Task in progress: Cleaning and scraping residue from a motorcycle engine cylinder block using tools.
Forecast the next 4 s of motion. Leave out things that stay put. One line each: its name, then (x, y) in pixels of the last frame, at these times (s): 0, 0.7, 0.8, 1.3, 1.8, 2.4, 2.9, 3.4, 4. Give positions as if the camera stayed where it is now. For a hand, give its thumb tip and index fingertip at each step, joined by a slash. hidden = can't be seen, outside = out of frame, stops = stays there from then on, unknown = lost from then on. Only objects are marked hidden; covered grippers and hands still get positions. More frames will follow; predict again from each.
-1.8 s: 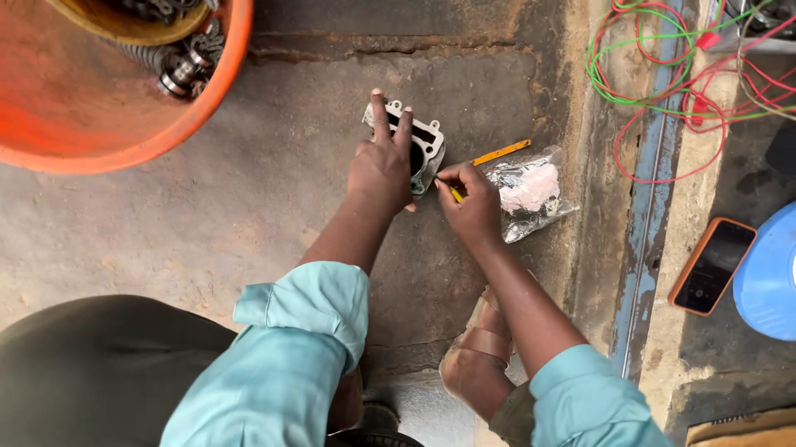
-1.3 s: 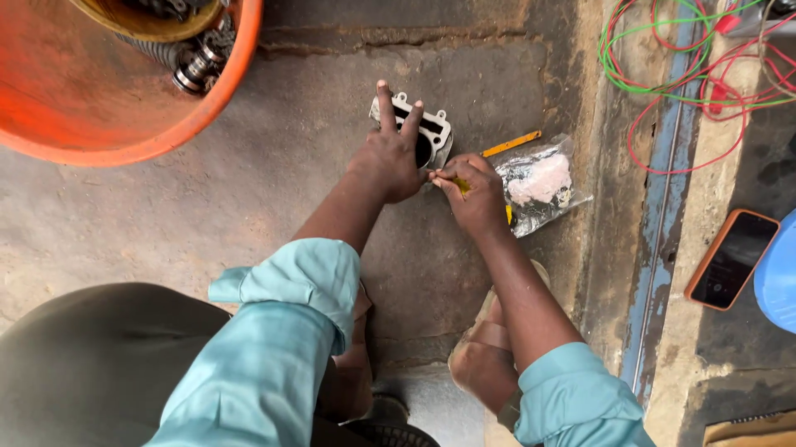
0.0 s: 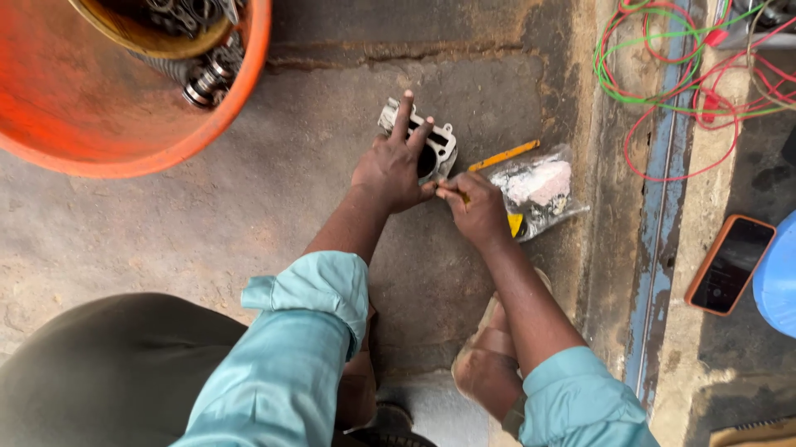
yellow utility knife: (475, 202) (476, 201) (479, 195) (477, 199) (477, 203) (477, 206) (490, 178) (481, 200) (484, 202)
left hand: (441, 191)/(426, 116) (442, 187)/(427, 113) (443, 187)/(428, 114) (428, 211)/(431, 116) stops
right hand: (441, 188)/(449, 186) (445, 187)/(451, 183) (448, 184)/(452, 182) (446, 191)/(447, 184) (447, 191)/(446, 188) (443, 192)/(444, 188) (480, 160)/(484, 159) (448, 176)/(462, 176) (453, 174)/(463, 178)

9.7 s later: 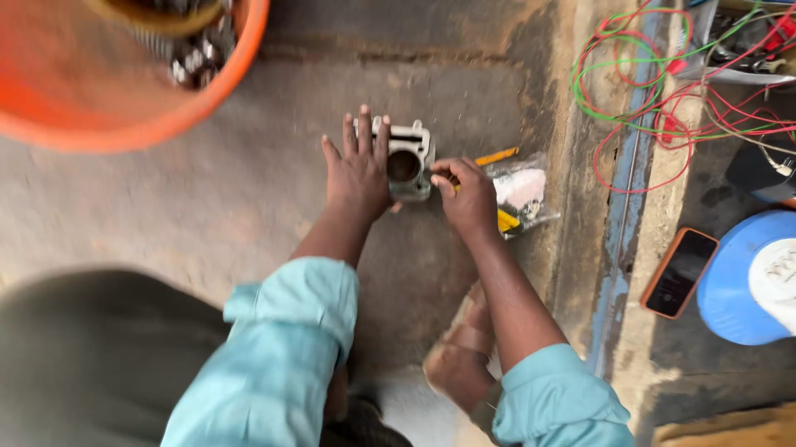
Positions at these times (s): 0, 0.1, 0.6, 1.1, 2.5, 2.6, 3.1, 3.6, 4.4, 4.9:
silver engine cylinder block: (397, 158) (396, 170) (400, 169) (404, 168) stops
yellow utility knife: (468, 196) (467, 209) (465, 208) (467, 202) (460, 209) (462, 206) (461, 212) (466, 213) (461, 211) (458, 216)
left hand: (395, 213)/(386, 124) (410, 207)/(382, 123) (409, 213)/(385, 122) (407, 208)/(388, 131) (400, 179)/(382, 133) (398, 178)/(382, 133) (399, 190)/(388, 134) (407, 209)/(390, 134) (401, 200)/(387, 134) (404, 195)/(386, 134)

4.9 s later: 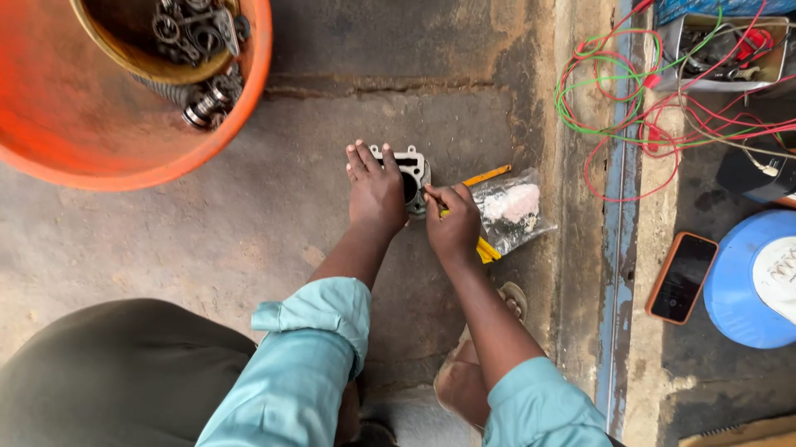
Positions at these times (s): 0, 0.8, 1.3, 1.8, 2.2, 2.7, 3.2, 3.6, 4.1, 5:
left hand: (400, 203)/(380, 144) (402, 218)/(380, 146) (401, 226)/(380, 152) stops

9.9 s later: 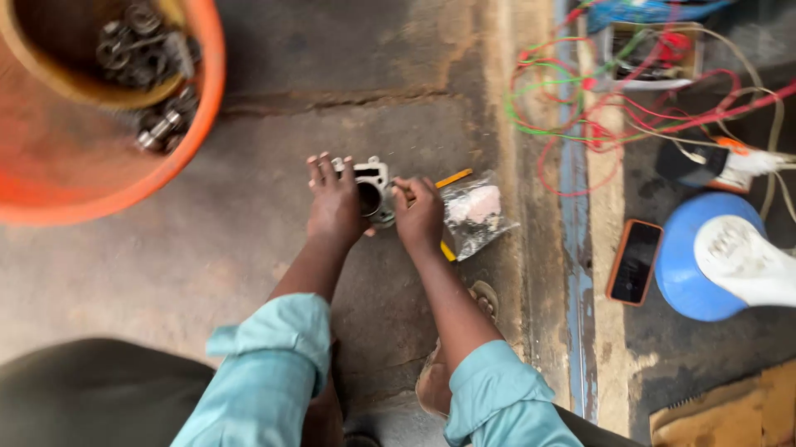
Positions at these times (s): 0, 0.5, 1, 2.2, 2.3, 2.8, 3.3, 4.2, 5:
left hand: (374, 231)/(349, 153) (375, 228)/(348, 152) (374, 227)/(349, 151) (374, 229)/(347, 153) (374, 228)/(346, 153) (374, 228)/(346, 154) (374, 231)/(347, 155) (362, 222)/(384, 156) (368, 198)/(373, 150)

